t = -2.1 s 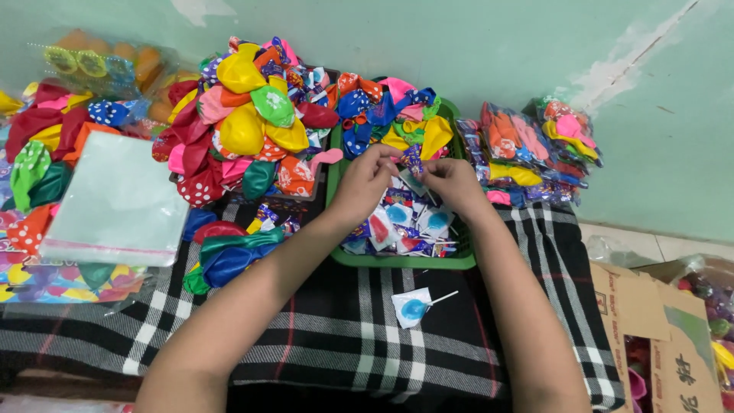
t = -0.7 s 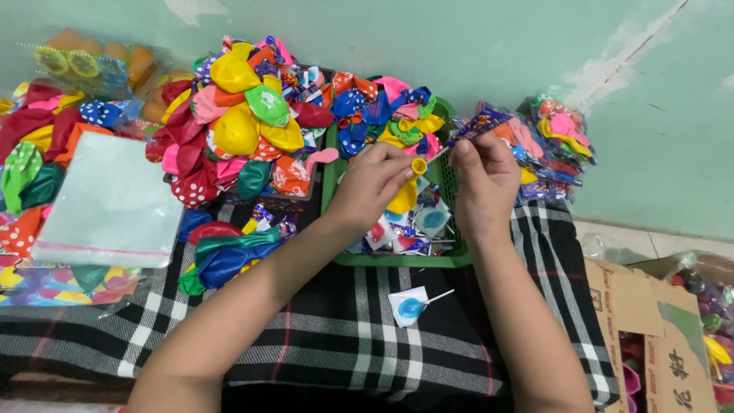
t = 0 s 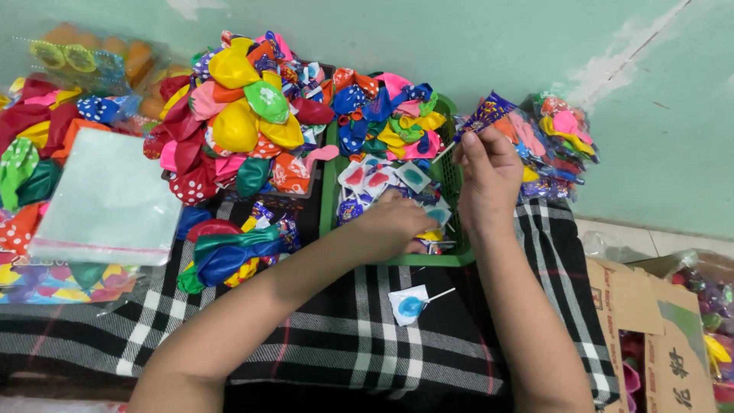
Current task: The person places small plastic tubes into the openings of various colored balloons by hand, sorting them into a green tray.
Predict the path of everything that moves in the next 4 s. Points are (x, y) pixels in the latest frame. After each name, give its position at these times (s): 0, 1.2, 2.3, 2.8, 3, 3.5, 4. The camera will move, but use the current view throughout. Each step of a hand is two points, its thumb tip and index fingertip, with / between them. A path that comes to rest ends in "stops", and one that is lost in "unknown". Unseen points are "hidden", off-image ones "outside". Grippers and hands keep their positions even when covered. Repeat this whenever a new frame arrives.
yellow balloon: (428, 237) (396, 205) (393, 182) (391, 199) (392, 205) (389, 208) (401, 210)
purple wrapped lollipop: (484, 116) (449, 131) (427, 146) (417, 132) (421, 133) (421, 146) (424, 146)
left hand: (422, 252)/(425, 231) (413, 180)/(418, 166) (411, 172)/(408, 158) (406, 164)/(404, 163) (410, 167)/(410, 167) (409, 179)/(408, 178) (407, 164)/(412, 161)
right hand: (469, 136)/(472, 131) (436, 152)/(440, 145) (412, 163)/(419, 168) (417, 157)/(416, 150) (419, 159)/(418, 156) (423, 163)/(423, 163) (427, 160)/(428, 162)

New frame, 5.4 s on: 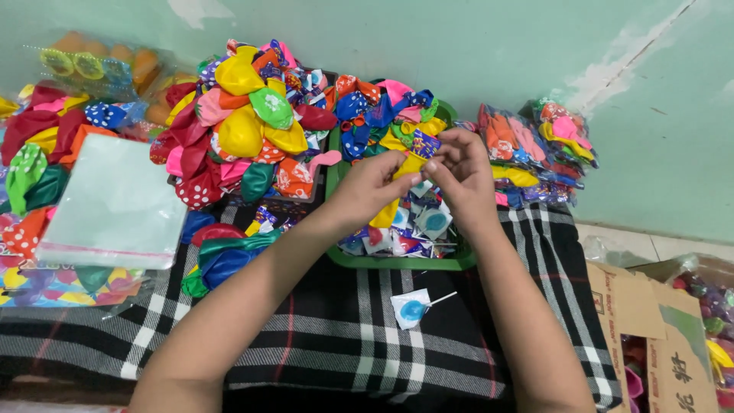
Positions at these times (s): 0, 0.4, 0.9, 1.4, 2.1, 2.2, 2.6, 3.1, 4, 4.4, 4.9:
yellow balloon: (392, 197) (386, 199) (387, 154) (250, 69) (234, 105) stops
purple wrapped lollipop: (424, 145) (434, 147) (423, 138) (244, 44) (239, 48) stops
purple wrapped lollipop: hidden hidden hidden hidden hidden hidden hidden (375, 210) (405, 165) (413, 163) (409, 170)
left hand: (416, 180)/(410, 183) (405, 174)/(407, 175) (389, 154)/(391, 151) (258, 80)/(241, 50) (307, 95)/(322, 76) (365, 136)/(373, 126) (371, 217)/(371, 215) (379, 221)/(375, 213) (398, 176)/(408, 142) (397, 175)/(403, 146) (402, 186)/(414, 143)
right hand: (429, 163)/(444, 134) (431, 158)/(442, 128) (448, 151)/(451, 129) (459, 151)/(455, 137) (426, 189)/(417, 180) (415, 198)/(405, 195) (402, 206)/(400, 199) (420, 172)/(418, 167) (410, 168)/(421, 160) (407, 174)/(409, 167) (412, 176)/(414, 168)

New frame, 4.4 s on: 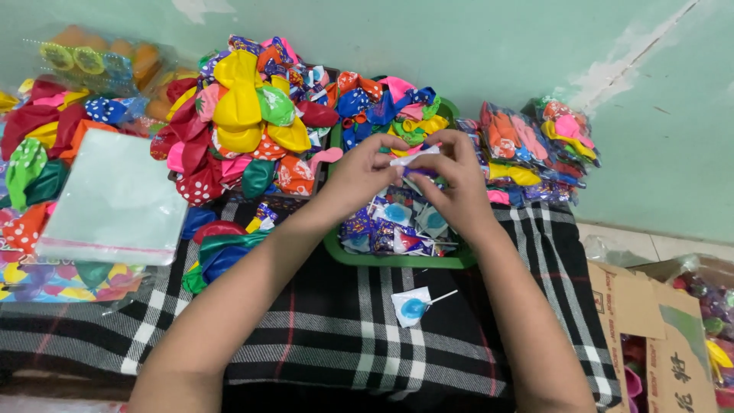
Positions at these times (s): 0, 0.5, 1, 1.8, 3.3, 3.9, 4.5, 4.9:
purple wrapped lollipop: (415, 162) (411, 168) (435, 160) (490, 134) (510, 138) (465, 154) (462, 144) (453, 126)
blue printed balloon: hidden hidden hidden hidden (411, 151) (429, 164) (426, 170) (417, 187)
bunch of assorted balloons: (385, 111) (385, 111) (385, 111) (396, 132) (393, 123) stops
left hand: (399, 173)/(405, 144) (404, 184)/(417, 142) (409, 171)/(416, 145) (411, 159)/(414, 142) (414, 152)/(424, 143) (435, 165)/(438, 158) (435, 164)/(438, 158) (431, 152)/(439, 150)
right hand: (409, 173)/(411, 165) (414, 174)/(416, 167) (421, 169)/(426, 165) (488, 131)/(492, 137) (496, 140)/(507, 133) (445, 164)/(460, 145) (440, 155)/(461, 134) (448, 150)/(448, 146)

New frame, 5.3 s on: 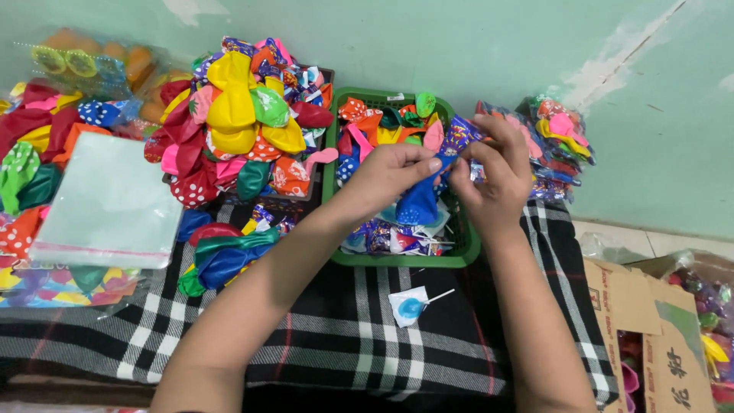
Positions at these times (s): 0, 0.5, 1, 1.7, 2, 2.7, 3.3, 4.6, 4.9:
purple wrapped lollipop: (461, 135) (450, 143) (435, 153) (261, 16) (255, 47) (268, 53) stops
blue printed balloon: (420, 200) (418, 204) (413, 211) (251, 52) (260, 101) (254, 104) stops
wrapped blue lollipop: hidden hidden hidden (411, 182) (411, 182) (402, 179) (415, 189) (442, 160) (447, 159)
left hand: (434, 165)/(442, 162) (432, 164)/(435, 156) (421, 160)/(421, 153) (254, 59)/(241, 24) (248, 72)/(243, 66) (391, 176)/(394, 183) (400, 190)/(410, 179) (425, 173)/(422, 136) (438, 177)/(424, 150)
right hand: (461, 148)/(462, 154) (456, 155)/(457, 159) (439, 170)/(448, 174) (439, 159)/(440, 153) (438, 161)/(436, 156) (413, 190)/(410, 185) (416, 176)/(416, 166) (436, 193)/(434, 135) (443, 181)/(442, 169)

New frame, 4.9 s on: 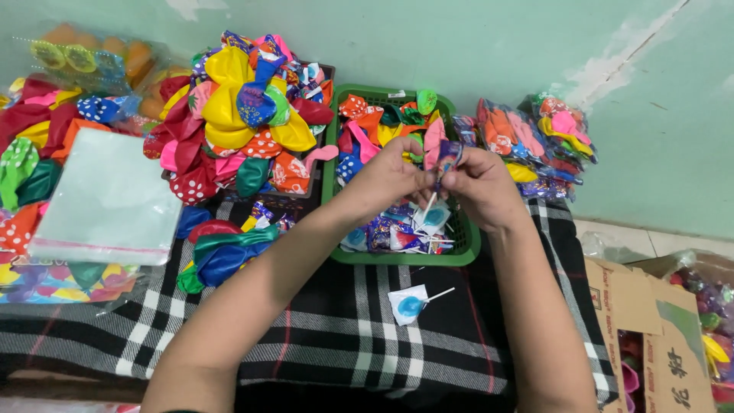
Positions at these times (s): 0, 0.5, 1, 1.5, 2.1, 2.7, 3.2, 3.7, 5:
wrapped blue lollipop: (448, 157) (442, 153) (432, 163) (453, 143) (497, 122) (442, 144) (431, 126) (440, 143) (440, 142)
blue polka-dot balloon: hidden hidden hidden (391, 206) (408, 178) (408, 190) (404, 186) (414, 201) (418, 207)
left hand: (439, 175)/(426, 149) (400, 162)/(396, 143) (395, 173)/(398, 168) (411, 185)/(421, 168) (417, 170)/(428, 142) (423, 170)/(430, 124) (422, 159)/(415, 121) (427, 176)/(426, 145) (416, 146)/(423, 157)
right hand: (444, 179)/(443, 167) (439, 165)/(444, 162) (427, 175)/(437, 181) (434, 152)/(434, 150) (481, 133)/(480, 134) (422, 158)/(426, 156) (427, 154)/(428, 148) (447, 159)/(452, 162) (450, 161)/(454, 167)

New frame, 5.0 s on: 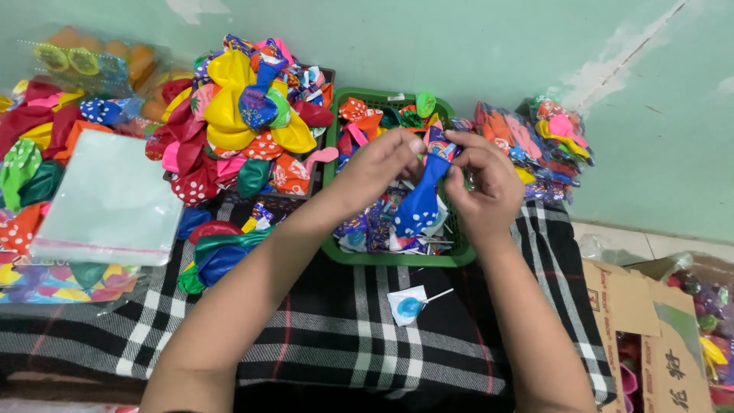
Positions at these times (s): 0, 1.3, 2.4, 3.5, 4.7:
wrapped blue lollipop: (440, 143) (260, 15) (239, 47) stops
blue polka-dot balloon: (419, 208) (257, 40) (243, 100) stops
purple wrapped lollipop: hidden (413, 182) (427, 165) (408, 175) (448, 160)
pink balloon: (359, 137) (359, 137) (359, 137) (359, 137) (375, 161)
left hand: (417, 147)/(424, 157) (255, 55)/(245, 12) (381, 144)/(385, 133) (404, 143)/(404, 138) (369, 140)/(375, 134)
right hand: (451, 162)/(455, 168) (457, 151)/(453, 145) (444, 171)/(435, 164) (408, 182)/(404, 160) (433, 161)/(442, 153)

